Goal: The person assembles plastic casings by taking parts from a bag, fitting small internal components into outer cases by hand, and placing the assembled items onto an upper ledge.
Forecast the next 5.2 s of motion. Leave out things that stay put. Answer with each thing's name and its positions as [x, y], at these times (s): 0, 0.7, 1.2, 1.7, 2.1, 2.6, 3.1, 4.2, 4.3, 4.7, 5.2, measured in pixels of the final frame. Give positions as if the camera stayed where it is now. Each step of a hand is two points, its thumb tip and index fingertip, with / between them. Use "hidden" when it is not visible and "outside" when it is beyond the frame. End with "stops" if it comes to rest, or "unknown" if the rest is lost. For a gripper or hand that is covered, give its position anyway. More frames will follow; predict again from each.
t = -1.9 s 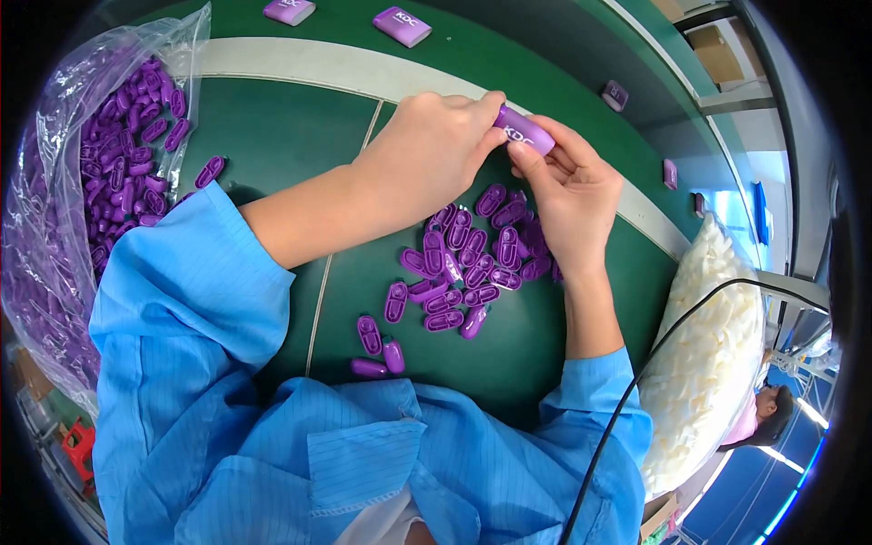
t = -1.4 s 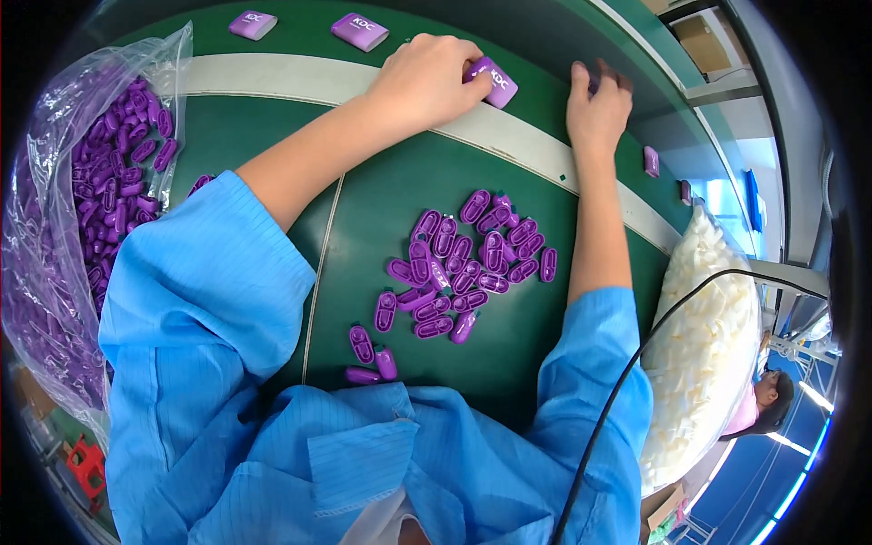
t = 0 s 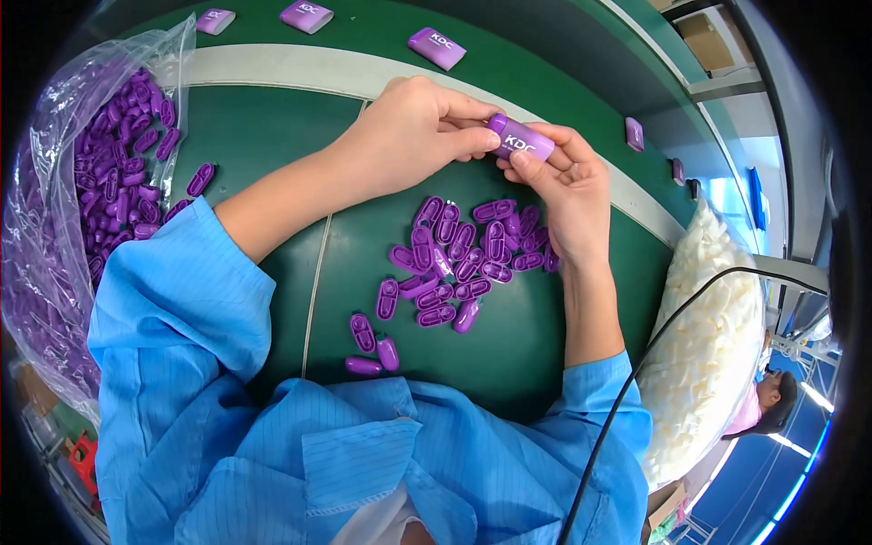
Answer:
purple KDC case: [522, 140] [523, 101] [461, 55] stops
purple KDC case: [634, 134] [634, 134] [608, 133] [523, 146] [531, 151] [531, 127] [522, 131] [502, 132] [500, 135] [512, 130] [477, 53]
purple KDC case: [677, 172] [677, 172] [677, 172] [677, 172] [677, 172] [677, 172] [677, 172] [677, 172] [677, 172] [677, 172] [607, 95]
small purple oval cap: hidden hidden hidden [479, 125] [475, 154] [472, 118] [489, 117] [495, 118] [495, 120] [489, 111] hidden
left hand: [487, 141]/[498, 119] [498, 107]/[498, 81] [497, 210]/[513, 190] [492, 142]/[497, 132] [477, 165]/[484, 158] [481, 117]/[487, 107] [484, 128]/[494, 106] [484, 145]/[493, 112] [485, 144]/[489, 107] [480, 129]/[489, 97] [491, 72]/[474, 41]
right hand: [514, 156]/[520, 128] [524, 114]/[533, 96] [592, 135]/[615, 123] [524, 132]/[513, 132] [531, 134]/[515, 133] [529, 124]/[519, 118] [511, 140]/[514, 124] [505, 149]/[515, 124] [507, 149]/[518, 126] [503, 137]/[510, 120] [598, 89]/[615, 86]

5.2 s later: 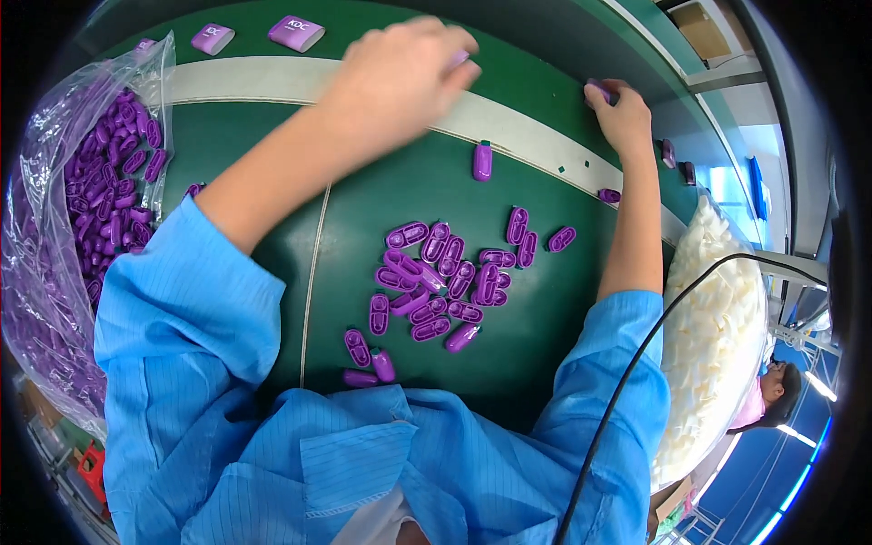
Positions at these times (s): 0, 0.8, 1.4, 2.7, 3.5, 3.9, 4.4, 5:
purple KDC case: [458, 59] [269, 32] stops
purple KDC case: [601, 91] [503, 147] [505, 151] [472, 81] [248, 36] stops
purple KDC case: [684, 177] [684, 177] [684, 177] [684, 177] [512, 132] [502, 133] stops
small purple oval cap: [482, 161] [477, 128] [478, 130] hidden hidden hidden hidden hidden
small purple oval cap: hidden hidden hidden hidden [477, 140] [469, 105] stops
left hand: [478, 75]/[459, 43] [477, 148]/[480, 126] [474, 137]/[479, 129] [462, 77]/[456, 59] [476, 163]/[474, 141] [471, 122]/[478, 112] stops
right hand: [592, 85]/[609, 81] [512, 151]/[505, 132] [511, 154]/[509, 137] [531, 89]/[539, 73] [534, 121]/[519, 130] [503, 139]/[500, 122] stops

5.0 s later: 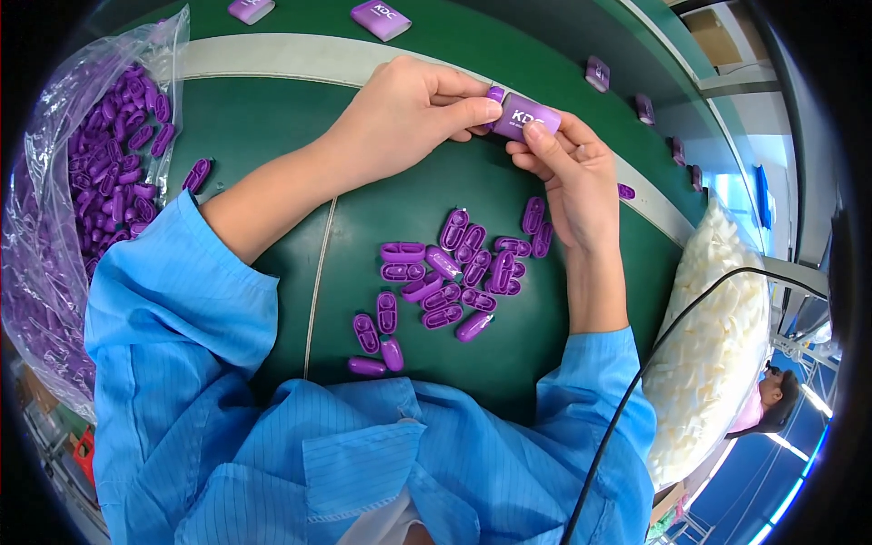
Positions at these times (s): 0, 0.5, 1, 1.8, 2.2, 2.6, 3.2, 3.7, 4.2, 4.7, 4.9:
purple KDC case: [526, 120] [521, 134] [527, 123] [529, 133] [517, 129] [494, 55] outside stops
purple KDC case: [597, 74] [597, 74] [597, 74] [597, 74] [597, 74] [597, 74] [597, 74] [597, 74] [470, 37] [412, 48] [397, 35]
small purple oval cap: [493, 97] [495, 101] [499, 101] [497, 115] [488, 116] hidden hidden hidden hidden hidden hidden
small purple oval cap: hidden hidden hidden hidden hidden hidden hidden hidden [343, 123] [355, 58] [376, 49]
pile of purple oval caps: [458, 268] [458, 268] [458, 268] [458, 268] [458, 268] [458, 268] [438, 274] [404, 182] stops
left hand: [493, 112]/[497, 101] [492, 118]/[489, 104] [493, 117]/[498, 103] [495, 129]/[501, 120] [488, 139]/[495, 116] [469, 59]/[459, 43] [398, 384]/[439, 341] [327, 149]/[329, 119] [328, 163]/[324, 121] [348, 79]/[359, 59] [375, 63]/[384, 46]
right hand: [528, 128]/[525, 109] [531, 141]/[519, 122] [529, 131]/[526, 112] [520, 141]/[510, 130] [509, 145]/[507, 127] [581, 126]/[599, 107] [461, 188]/[474, 145] [492, 25]/[500, 19] [465, 40]/[476, 34] [429, 66]/[412, 57] [417, 60]/[411, 45]

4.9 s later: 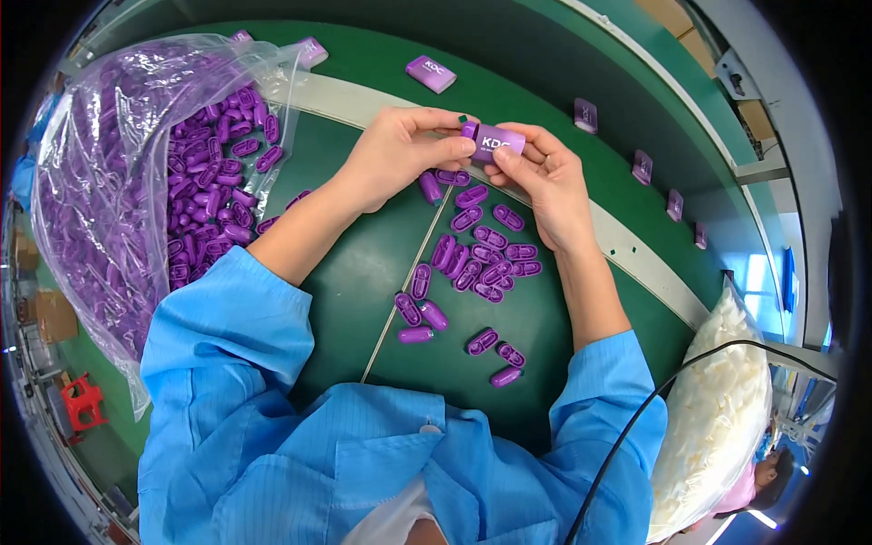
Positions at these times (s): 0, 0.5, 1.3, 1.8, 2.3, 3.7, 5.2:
purple KDC case: [499, 144] [494, 155] [467, 87] [302, 47] stops
purple KDC case: [585, 114] [585, 114] [558, 101] [509, 158] [506, 162] [468, 91] [361, 65]
purple KDC case: [642, 166] [642, 166] [642, 166] [642, 166] [642, 166] [551, 109] [503, 167]
small purple oval cap: hidden hidden [454, 175] [477, 140] [478, 142] hidden hidden
small purple oval cap: [471, 196] [471, 196] [471, 196] [471, 196] [471, 196] [471, 196] [485, 152]
left hand: [468, 146]/[474, 129] [475, 166]/[476, 144] [463, 108]/[460, 88] [473, 161]/[483, 136] [478, 158]/[485, 134] [460, 109]/[466, 100] [481, 166]/[486, 139]
right hand: [500, 150]/[495, 132] [502, 166]/[503, 140] [547, 99]/[567, 90] [510, 163]/[507, 151] [504, 169]/[504, 150] [550, 113]/[571, 99] [508, 178]/[514, 150]

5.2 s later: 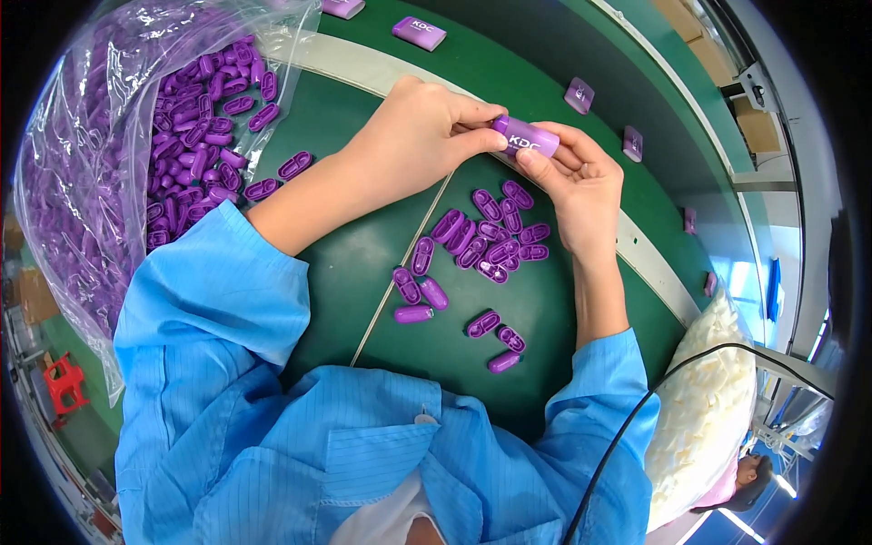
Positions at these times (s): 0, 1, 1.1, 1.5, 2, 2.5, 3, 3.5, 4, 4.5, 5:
purple KDC case: [526, 139] [465, 50] stops
purple KDC case: [579, 95] [557, 129] [554, 138] [527, 144] [524, 146] [533, 149] [509, 79] [428, 38] stops
purple KDC case: [632, 143] [632, 143] [632, 143] [632, 143] [632, 143] [632, 143] [595, 125] [567, 113] [545, 135] [555, 137] [537, 149]
small purple oval cap: [486, 204] [486, 204] [486, 204] [494, 123] [497, 132] hidden hidden hidden hidden hidden hidden
small purple oval cap: hidden hidden hidden hidden hidden hidden [522, 189] [522, 189] [512, 127] [504, 123] [509, 134]
left hand: [493, 139]/[500, 112] [469, 206]/[486, 184] [467, 210]/[483, 185] [499, 137]/[499, 125] [493, 147]/[500, 126] [509, 142]/[510, 128] [490, 76]/[482, 67] [500, 194]/[526, 168] [509, 139]/[514, 127] [503, 145]/[514, 125] [505, 148]/[510, 127]
right hand: [521, 154]/[528, 126] [555, 131]/[569, 116] [553, 140]/[563, 125] [520, 150]/[521, 134] [518, 155]/[525, 136] [526, 156]/[527, 130] [545, 81]/[552, 77] [568, 112]/[569, 107] [555, 138]/[538, 127] [553, 144]/[549, 127] [531, 159]/[535, 138]

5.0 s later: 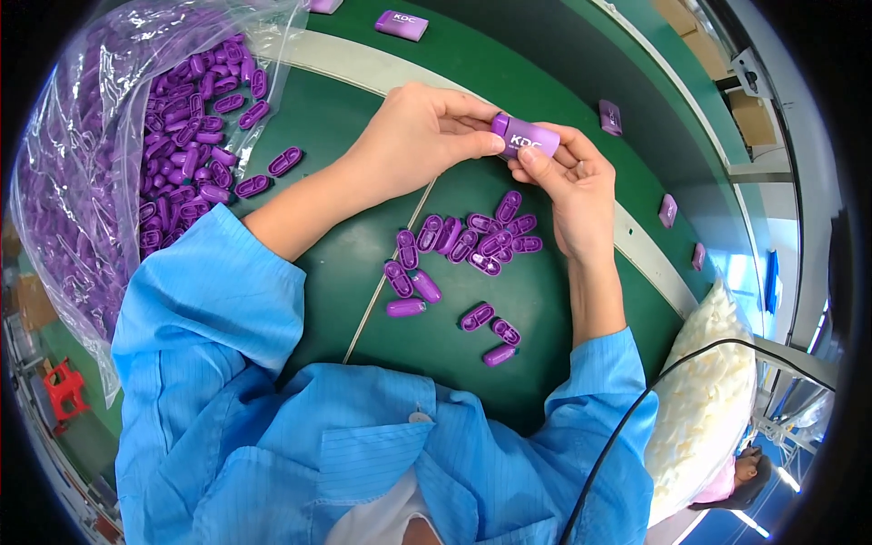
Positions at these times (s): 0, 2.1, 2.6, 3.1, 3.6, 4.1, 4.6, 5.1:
purple KDC case: [527, 138] [432, 38] stops
purple KDC case: [610, 117] [521, 140] [528, 151] [524, 155] [507, 70] [464, 52] stops
purple KDC case: [668, 210] [668, 210] [668, 210] [668, 210] [609, 143] [586, 156] [514, 140] [521, 151]
small purple oval cap: hidden [499, 123] [497, 133] [496, 143] hidden hidden hidden hidden
small purple oval cap: hidden hidden hidden hidden hidden hidden [477, 123] [494, 132]
left hand: [495, 138]/[500, 118] [487, 138]/[499, 113] [492, 146]/[502, 127] [500, 161]/[505, 132] [493, 59]/[472, 52] [491, 219]/[517, 217] [480, 132]/[488, 112] [487, 147]/[495, 123]
right hand: [522, 149]/[526, 128] [522, 147]/[517, 128] [523, 159]/[516, 133] [520, 166]/[519, 137] [606, 124]/[623, 121] [579, 158]/[589, 146] [512, 143]/[512, 129] [516, 159]/[511, 133]

